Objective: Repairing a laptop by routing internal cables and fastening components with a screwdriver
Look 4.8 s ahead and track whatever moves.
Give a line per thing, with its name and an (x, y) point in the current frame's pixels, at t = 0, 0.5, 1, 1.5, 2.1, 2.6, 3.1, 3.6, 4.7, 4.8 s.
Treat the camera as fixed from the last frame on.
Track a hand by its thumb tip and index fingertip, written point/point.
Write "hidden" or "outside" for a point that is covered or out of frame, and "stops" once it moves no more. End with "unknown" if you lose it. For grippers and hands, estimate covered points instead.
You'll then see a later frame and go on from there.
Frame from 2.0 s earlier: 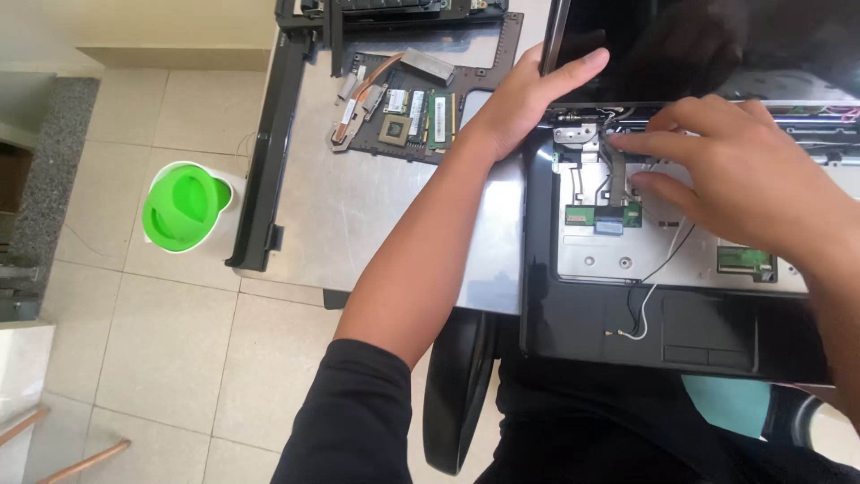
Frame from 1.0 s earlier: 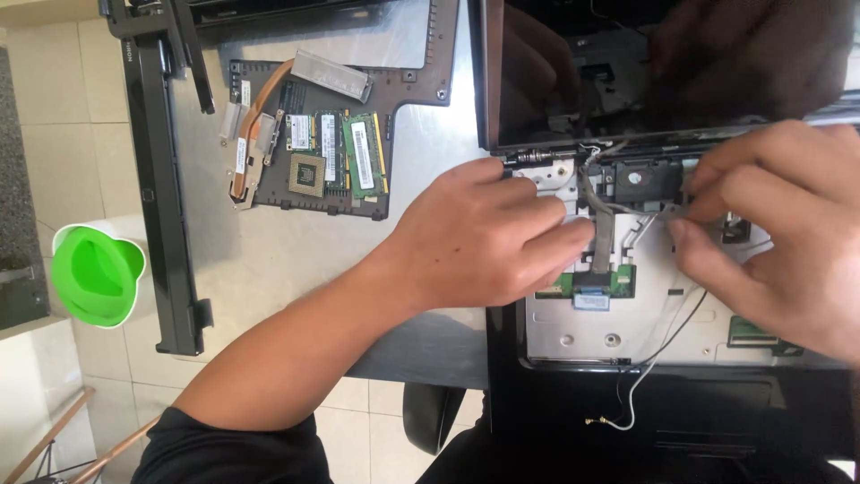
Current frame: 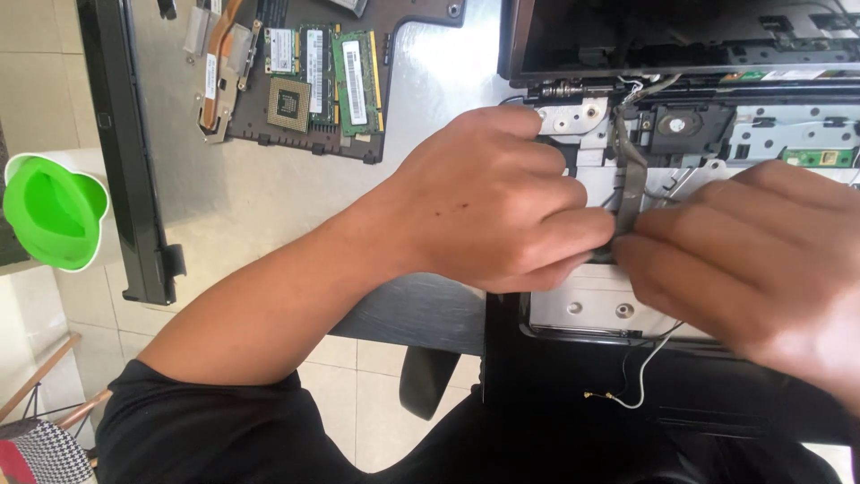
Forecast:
flat grey display cable with blue tab: (629, 202) (627, 206) (616, 189) (614, 196) (653, 198) (647, 196) (647, 197) (649, 197) (622, 204) (621, 204)
thin grey cable with small plug: (661, 196) (661, 196) (661, 196) (683, 204) (684, 148) (680, 167) (688, 164) (692, 172) (690, 179) (689, 178)
left hand: (578, 210)/(544, 229) (570, 211)/(541, 231) (581, 205)/(551, 220) (596, 202)/(544, 230) (649, 228)/(641, 230) (651, 211)/(622, 220) (646, 194)/(619, 229) (647, 197)/(619, 231) (630, 223)/(583, 235) (626, 227)/(575, 241)
right hand: (616, 262)/(624, 238) (627, 273)/(646, 252) (613, 269)/(618, 253) (669, 208)/(678, 181) (763, 151)/(705, 139) (679, 193)/(664, 179) (701, 169)/(663, 171) (682, 174)/(659, 178) (679, 197)/(650, 189) (673, 201)/(641, 196)

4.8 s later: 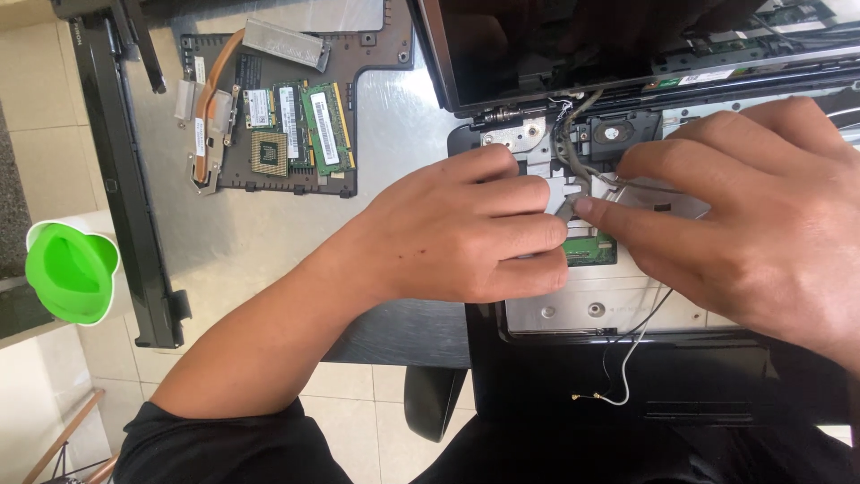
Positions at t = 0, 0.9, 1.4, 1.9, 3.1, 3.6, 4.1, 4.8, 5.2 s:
flat grey display cable with blue tab: (568, 208) (583, 234) (572, 233) (576, 227) (574, 220) (582, 214) (580, 219) (579, 216) (579, 212)
left hand: (563, 229)/(521, 246) (573, 223)/(515, 255) (568, 241)/(536, 250) (555, 243)/(535, 250) (552, 257)/(551, 257) (559, 247)/(528, 258) (554, 242)/(499, 260) (555, 250)/(536, 253) (554, 253)/(509, 260)
right hand: (611, 201)/(580, 200) (581, 310)/(599, 265) (577, 249)/(597, 238) (584, 242)/(605, 236) (587, 262)/(602, 252) (595, 239)/(602, 256) (582, 259)/(615, 265) (579, 259)/(601, 240) (585, 227)/(619, 248)

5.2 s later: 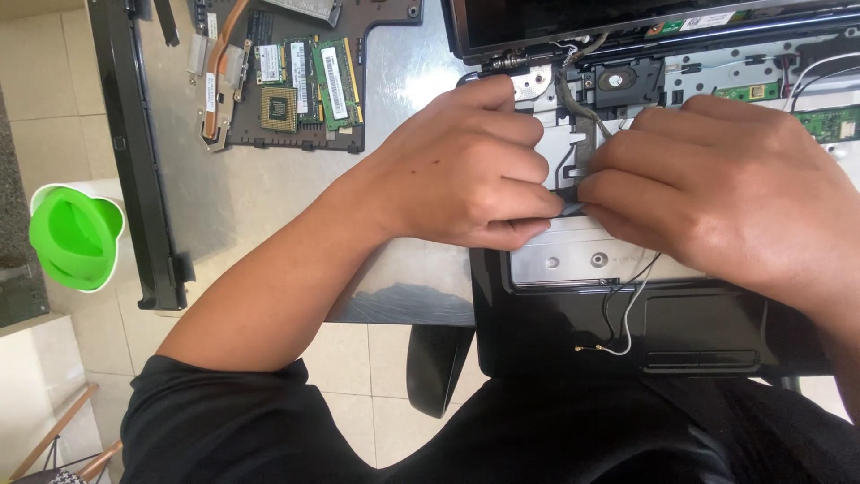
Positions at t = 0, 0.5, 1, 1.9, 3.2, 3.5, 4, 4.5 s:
flat grey display cable with blue tab: (582, 159) (580, 164) (585, 158) (587, 151) (590, 155) (586, 184) stops
thin grey cable with small plug: (605, 133) (605, 133) (605, 133) (630, 126) (640, 98) (630, 97) (626, 114) (638, 96)
left hand: (558, 197)/(514, 208) (560, 201)/(502, 210) (562, 203)/(537, 207) (579, 195)/(582, 156) (575, 195)/(606, 144) (573, 188)/(587, 145) (565, 202)/(614, 128) (574, 197)/(609, 138)
right hand: (588, 175)/(621, 195) (595, 194)/(619, 206) (606, 206)/(620, 206) (642, 145)/(646, 141) (640, 159)/(650, 157) (634, 162)/(642, 161) (622, 166)/(628, 184) (643, 171)/(653, 163)

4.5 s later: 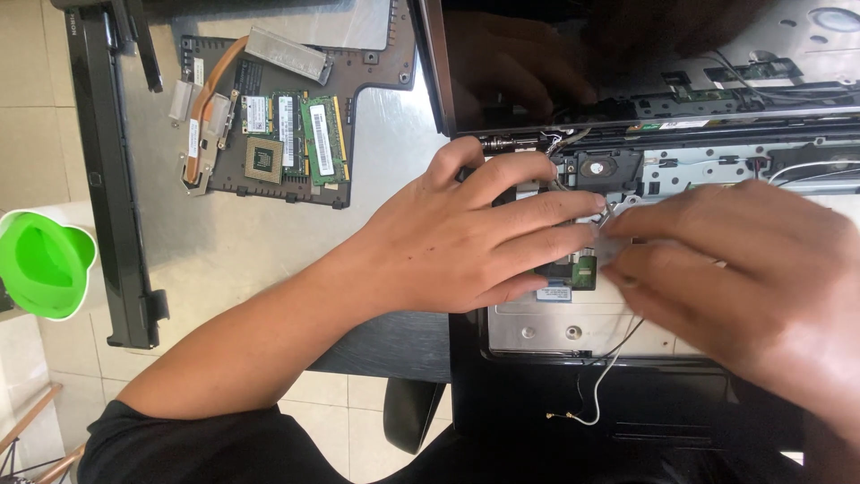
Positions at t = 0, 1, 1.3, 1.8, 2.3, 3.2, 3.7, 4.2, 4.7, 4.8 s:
thin grey cable with small plug: (605, 219) (595, 229) (597, 233) (589, 244) (589, 247) (587, 252) (590, 244) (593, 236) (591, 226) (589, 226)
left hand: (547, 273)/(581, 228) (536, 260)/(570, 230) (538, 260)/(598, 219) (532, 252)/(577, 232) (536, 249)/(573, 246) (543, 239)/(562, 244) (546, 237)/(568, 242) (550, 237)/(568, 247) (546, 249)/(567, 242) (547, 252)/(565, 238)
right hand: (610, 268)/(620, 260) (605, 260)/(605, 280) (600, 262)/(607, 286) (576, 292)/(589, 286) (603, 277)/(592, 276) (598, 287)/(610, 277) (594, 280)/(597, 269) (590, 267)/(598, 256) (607, 253)/(600, 255) (607, 252)/(603, 260)

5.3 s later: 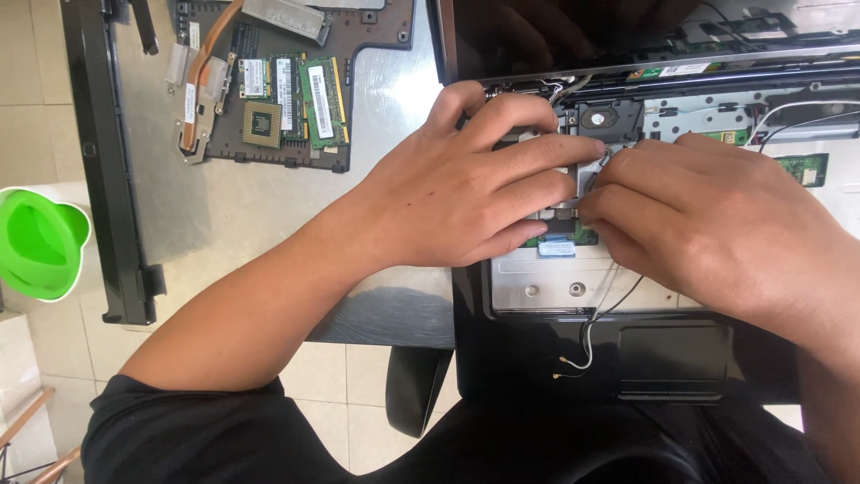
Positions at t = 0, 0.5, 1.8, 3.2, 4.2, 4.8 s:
left hand: (546, 214)/(554, 184) (544, 217)/(555, 185) (545, 216)/(553, 187) (544, 219)/(555, 187) (554, 233)/(561, 215) (504, 144)/(471, 179)
right hand: (606, 215)/(613, 215) (604, 216)/(604, 214) (601, 216)/(607, 213) (601, 214)/(608, 214) (618, 222)/(616, 216) (587, 229)/(606, 225)

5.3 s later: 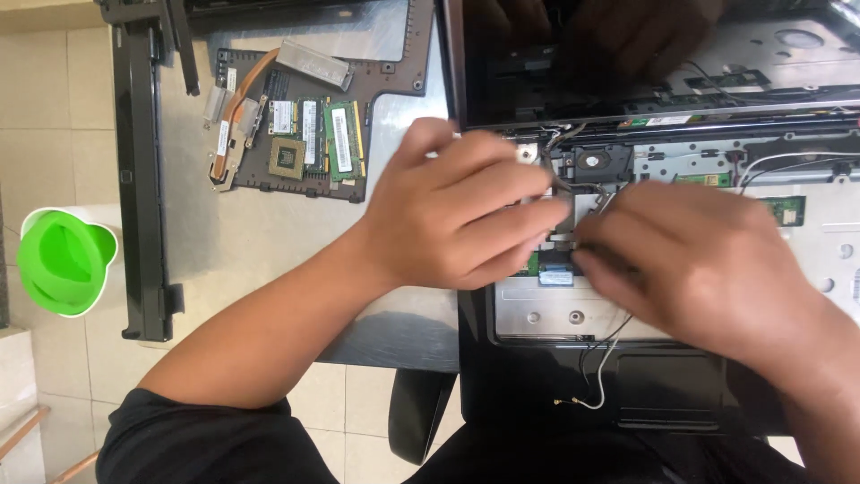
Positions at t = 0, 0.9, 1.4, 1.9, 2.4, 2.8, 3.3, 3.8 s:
flat grey display cable with blue tab: (563, 226) (567, 208) (570, 205) (567, 212) (564, 220) stops
thin grey cable with small plug: (601, 202) hidden hidden hidden (590, 187) (592, 208) (597, 200) (599, 202)
left hand: (527, 208)/(550, 206) (549, 182)/(544, 159) (557, 191)/(552, 156) (552, 210)/(548, 164) (539, 192)/(520, 203) (551, 228)/(554, 216) (561, 289)/(579, 214) (565, 291)/(583, 210)
right hand: (576, 249)/(586, 239) (588, 213)/(579, 182) (585, 214)/(590, 179) (591, 207)/(598, 169) (595, 226)/(586, 202) (625, 206)/(620, 185) (616, 220)/(608, 203) (640, 215)/(608, 193)

